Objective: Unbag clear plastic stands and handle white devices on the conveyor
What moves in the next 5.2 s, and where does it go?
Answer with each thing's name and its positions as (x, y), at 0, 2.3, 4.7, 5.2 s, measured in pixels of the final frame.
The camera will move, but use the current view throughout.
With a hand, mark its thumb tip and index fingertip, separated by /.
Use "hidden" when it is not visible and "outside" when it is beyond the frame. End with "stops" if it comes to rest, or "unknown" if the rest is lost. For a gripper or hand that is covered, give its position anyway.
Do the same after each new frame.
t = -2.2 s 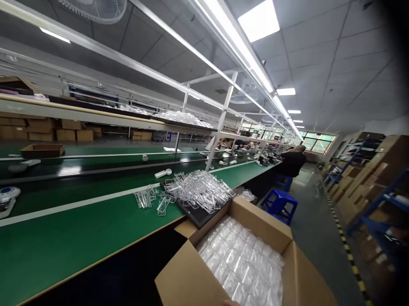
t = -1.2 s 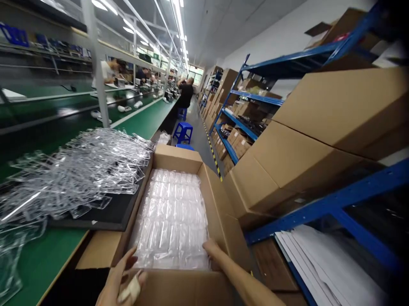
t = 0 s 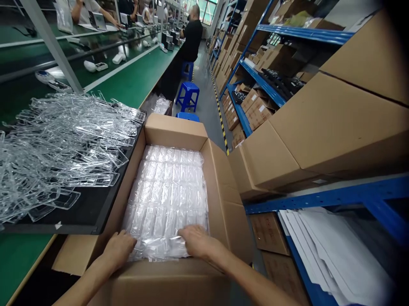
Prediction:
bundle of bagged clear plastic stands: (161, 236) (171, 219) (143, 216) outside
right hand: (188, 246)/(179, 242) (191, 220)/(200, 213) (142, 215)/(140, 213) unknown

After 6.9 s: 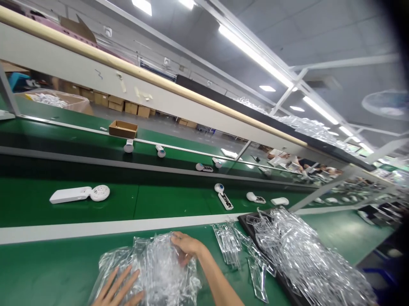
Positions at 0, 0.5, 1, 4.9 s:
bundle of bagged clear plastic stands: (152, 272) (149, 273) (162, 279) (141, 262)
white device with round blue dial: (81, 195) (81, 195) (81, 195) outside
right hand: (172, 241)/(172, 234) (178, 245)/(178, 247) (198, 254)/(197, 262) (59, 218)/(72, 222)

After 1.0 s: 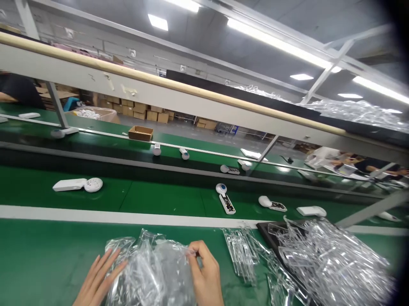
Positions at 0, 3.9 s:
bundle of bagged clear plastic stands: (152, 272) (137, 252)
white device with round blue dial: (79, 184) (17, 185)
left hand: outside/(120, 261) outside/(22, 168)
right hand: (190, 252)/(189, 261) (70, 199)/(82, 206)

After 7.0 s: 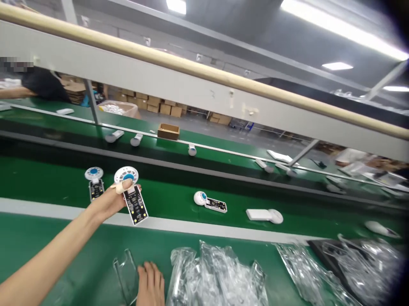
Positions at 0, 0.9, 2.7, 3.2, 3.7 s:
white device with round blue dial: (131, 194) (121, 234) (162, 242) (133, 212) (108, 187)
white device with round blue dial: (210, 202) (210, 202) (210, 202) (210, 202) (182, 188)
clear plastic stand: (127, 276) (127, 254) (178, 252) (142, 220) (111, 193)
clear plastic stand: hidden hidden hidden (258, 276) (276, 269)
left hand: (134, 180)/(135, 180) (119, 209)/(128, 205) unknown
right hand: (119, 301)/(133, 269) (133, 275)/(139, 235) (198, 233)/(182, 246) outside/(250, 271) (288, 276)/(275, 258)

